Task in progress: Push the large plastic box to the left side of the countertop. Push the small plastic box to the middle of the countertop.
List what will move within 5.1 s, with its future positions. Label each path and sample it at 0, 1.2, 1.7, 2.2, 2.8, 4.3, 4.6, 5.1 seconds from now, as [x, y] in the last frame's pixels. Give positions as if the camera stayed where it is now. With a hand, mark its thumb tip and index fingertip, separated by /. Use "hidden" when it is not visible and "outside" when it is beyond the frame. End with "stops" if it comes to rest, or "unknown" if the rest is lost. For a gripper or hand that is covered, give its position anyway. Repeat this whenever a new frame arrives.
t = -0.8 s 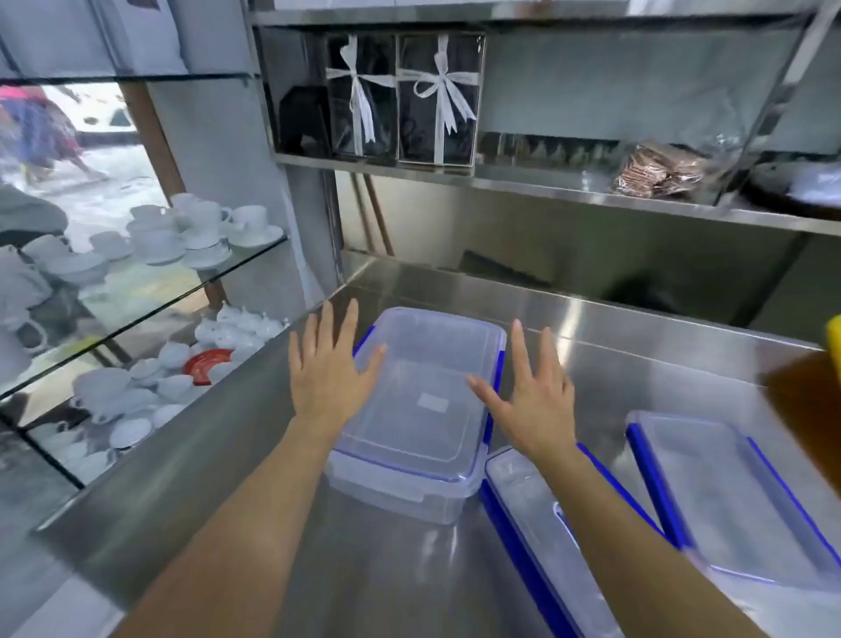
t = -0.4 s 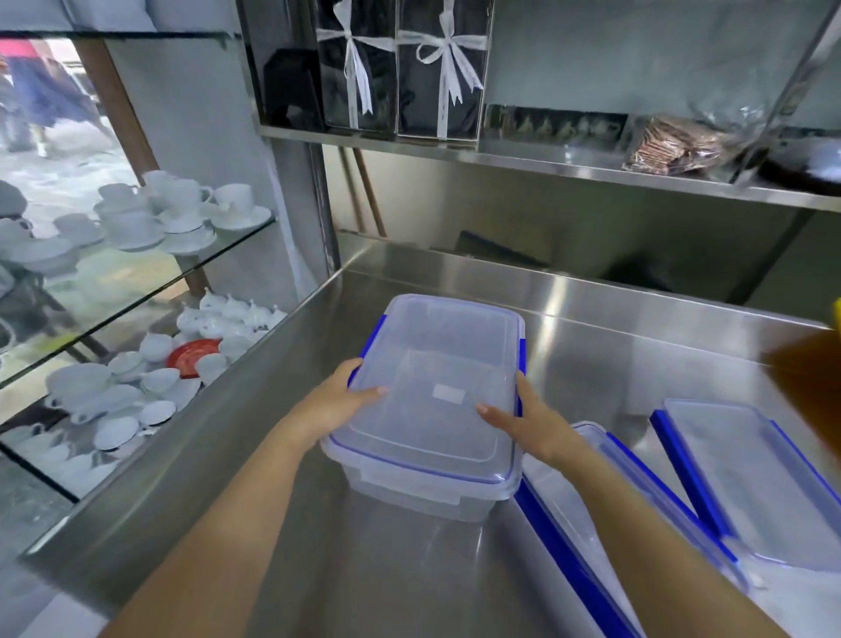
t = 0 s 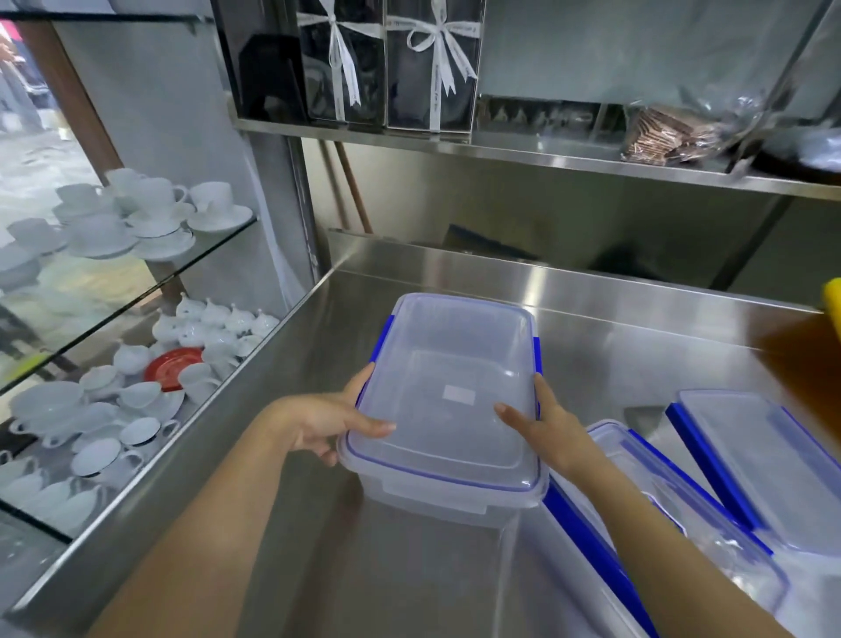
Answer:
large clear plastic box with blue clips: [453, 401] [455, 334] [454, 321] [440, 320] stops
small clear plastic box with blue label: [664, 533] [664, 533] [664, 533] [664, 533] [629, 525] [589, 353] [585, 326] [587, 328]
left hand: [397, 432]/[388, 366] [418, 373]/[411, 320] [417, 342]/[409, 310] [531, 429]/[503, 438] [568, 490]/[536, 450] [571, 388]/[574, 359] [566, 370]/[568, 330] [647, 392]/[617, 354]
right hand: [494, 401]/[520, 373] [494, 387]/[498, 328] [495, 362]/[509, 324] [604, 432]/[618, 394] [640, 472]/[681, 443] [613, 402]/[624, 360] [611, 367]/[616, 333] [686, 381]/[703, 351]

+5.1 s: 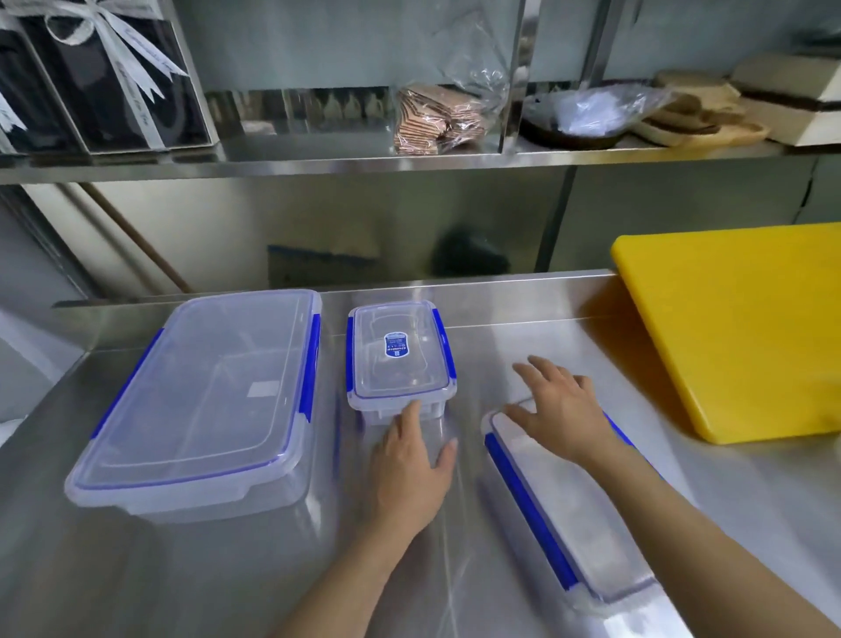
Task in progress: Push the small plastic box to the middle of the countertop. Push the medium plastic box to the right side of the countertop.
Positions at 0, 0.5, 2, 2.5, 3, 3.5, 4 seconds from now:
small clear plastic box with blue label: [398, 358] [398, 358] [398, 358] [398, 358] [398, 358] [398, 358] [433, 352]
medium clear plastic box with blue clips: [578, 506] [590, 495] [515, 346] [565, 343] [604, 341] stops
left hand: [454, 436]/[419, 394] [609, 545]/[519, 468] [514, 393]/[497, 350] [571, 386]/[555, 347] [615, 385]/[594, 344] [397, 349]/[362, 331] [422, 357]/[384, 343]
right hand: [496, 402]/[509, 359] [588, 478]/[604, 418] [548, 394]/[548, 338] [603, 389]/[605, 337] [648, 386]/[643, 339] [462, 384]/[471, 331] [446, 388]/[461, 340]

